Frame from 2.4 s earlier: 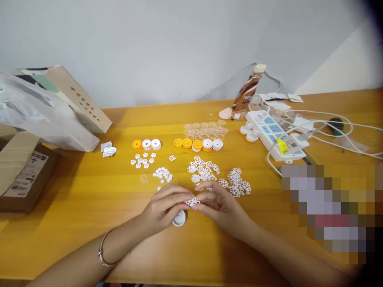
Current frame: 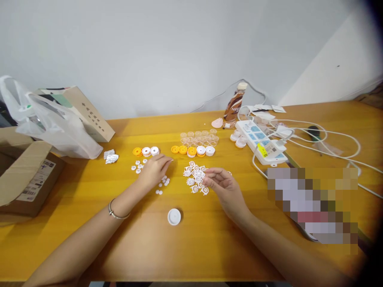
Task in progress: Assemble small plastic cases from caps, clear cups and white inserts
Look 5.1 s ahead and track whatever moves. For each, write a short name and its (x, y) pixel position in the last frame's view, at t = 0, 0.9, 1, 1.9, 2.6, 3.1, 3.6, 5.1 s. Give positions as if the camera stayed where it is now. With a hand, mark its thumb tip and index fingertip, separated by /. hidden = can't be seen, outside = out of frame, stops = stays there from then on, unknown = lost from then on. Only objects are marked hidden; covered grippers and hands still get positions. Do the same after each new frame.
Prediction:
white lattice insert holder: (202, 175) (190, 186) (190, 187) (187, 195) (187, 192) (172, 193) (173, 212) (192, 183)
white lattice insert flap: (171, 160) (176, 185) (176, 186) (183, 194) (185, 190) (169, 190) (171, 210) hidden
white and teal cap: (174, 216) (174, 216) (174, 216) (174, 216) (174, 216) (174, 216) (175, 216) (193, 188)
left hand: (170, 163)/(173, 162) (178, 188)/(181, 184) (178, 188)/(182, 184) (185, 198)/(191, 190) (186, 193)/(187, 188) (172, 194)/(177, 191) (173, 215)/(174, 214) (177, 140)/(182, 131)
right hand: (205, 178)/(208, 173) (195, 189)/(194, 183) (195, 190)/(193, 184) (191, 196)/(191, 185) (190, 196)/(193, 188) (184, 210)/(192, 188) (177, 224)/(178, 206) (192, 195)/(190, 187)

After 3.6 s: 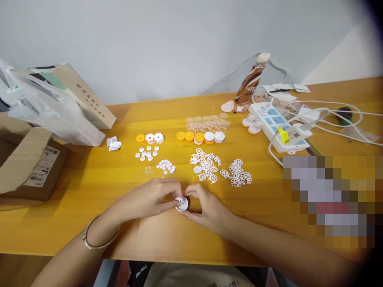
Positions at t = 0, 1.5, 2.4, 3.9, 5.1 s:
white lattice insert holder: (180, 201) (201, 172) (205, 171) (197, 180) (177, 152)
white and teal cap: (183, 204) (201, 176) (206, 176) (200, 186) (179, 158)
clear plastic cup: (190, 120) (190, 119) (174, 144) (195, 179) (171, 149)
left hand: (181, 204)/(181, 203) (183, 125)/(188, 115) (169, 137)/(177, 137) (193, 184)/(194, 170) (179, 152)/(171, 145)
right hand: (184, 212)/(185, 194) (201, 184)/(198, 176) (205, 183)/(199, 171) (198, 193)/(193, 187) (172, 165)/(167, 154)

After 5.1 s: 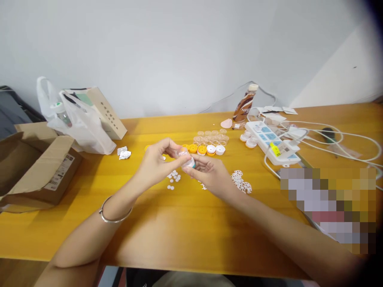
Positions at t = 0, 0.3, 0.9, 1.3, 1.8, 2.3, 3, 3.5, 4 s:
white and teal cap: (189, 163) (188, 167) (187, 169) (190, 168) (189, 170) (189, 173) (192, 175) (197, 170) (198, 174)
clear plastic cup: (185, 155) (185, 158) (184, 157) (187, 157) (187, 159) (184, 161) (187, 163) stops
left hand: (189, 159)/(182, 153) (187, 160)/(186, 153) (182, 158)/(192, 141) (184, 157)/(186, 143) (184, 158)/(188, 145) (183, 167)/(191, 154) (190, 164)/(191, 165) (198, 173)/(195, 168) (197, 177)/(195, 170)
right hand: (183, 169)/(178, 161) (185, 172)/(185, 175) (187, 171)/(187, 174) (189, 170)/(188, 172) (188, 173)/(187, 175) (188, 175)/(188, 178) (198, 172)/(192, 181) (202, 160)/(193, 176) (203, 162)/(194, 184)

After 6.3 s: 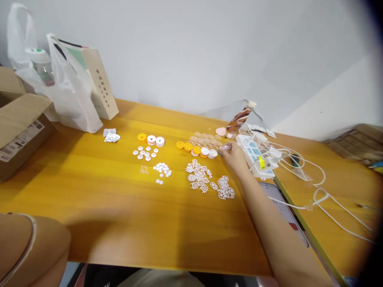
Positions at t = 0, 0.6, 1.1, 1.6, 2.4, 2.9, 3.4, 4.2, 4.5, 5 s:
small white disc: hidden hidden hidden (136, 152) (178, 189) (178, 188) (178, 188) hidden hidden hidden
white cap with center hole: (160, 140) (160, 140) (160, 140) (160, 140) (160, 140) (160, 140) (176, 158) (180, 186) stops
right hand: (221, 148)/(225, 145) (224, 148)/(227, 141) (196, 192)/(190, 178) (180, 228)/(171, 206) (180, 227)/(173, 213) (181, 226)/(173, 211) stops

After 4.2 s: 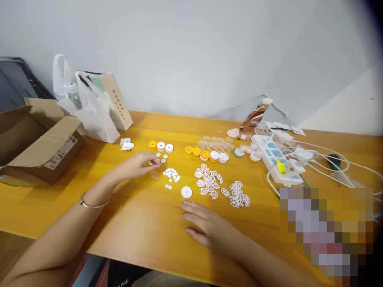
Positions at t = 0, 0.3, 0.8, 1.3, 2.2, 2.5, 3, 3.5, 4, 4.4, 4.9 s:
tiny clear plastic pin: hidden hidden (154, 172) (186, 190) (192, 187) (186, 190) (187, 190) (187, 190) hidden hidden hidden
left hand: (160, 167)/(160, 168) (151, 170)/(151, 172) (152, 173)/(152, 174) (184, 191)/(182, 191) (189, 190)/(193, 188) (185, 190)/(187, 188) (186, 191)/(188, 191) (186, 191)/(189, 190) (180, 194)/(185, 189) (179, 197)/(186, 192) (180, 200)/(187, 193)
right hand: (189, 231)/(181, 220) (189, 230)/(180, 219) (189, 231)/(181, 219) (191, 196)/(189, 198) (194, 187)/(192, 190) (193, 197)/(191, 186) (192, 197)/(189, 189) (192, 197)/(189, 190) (192, 196)/(188, 190) (192, 194)/(186, 191) (193, 195)/(185, 193)

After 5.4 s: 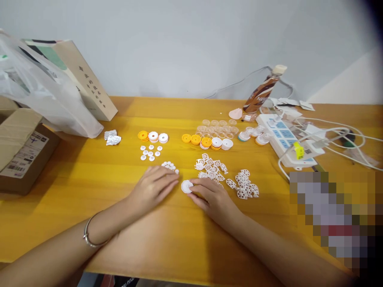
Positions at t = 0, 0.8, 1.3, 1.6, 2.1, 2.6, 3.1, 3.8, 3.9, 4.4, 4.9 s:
tiny white gear: (177, 171) (188, 188) (187, 189) (187, 189) (187, 189) hidden hidden hidden hidden hidden hidden
tiny white gear: hidden hidden hidden hidden hidden (168, 184) (182, 190) (185, 194) stops
left hand: (176, 184)/(182, 178) (184, 188)/(188, 189) (185, 186)/(188, 189) (183, 185)/(187, 186) (176, 194)/(184, 189) (166, 183)/(169, 183) (173, 194)/(181, 191) (182, 202)/(187, 202) (180, 200)/(186, 201) (180, 195)/(184, 192) (185, 195)/(188, 191)
right hand: (192, 193)/(190, 194) (192, 197)/(189, 194) (192, 197)/(188, 193) (191, 198)/(188, 193) (192, 198)/(189, 193) (191, 199)/(190, 191) (193, 199)/(186, 187) (192, 199)/(188, 190) (192, 198)/(188, 191) (192, 199)/(191, 190) (191, 199)/(187, 190)

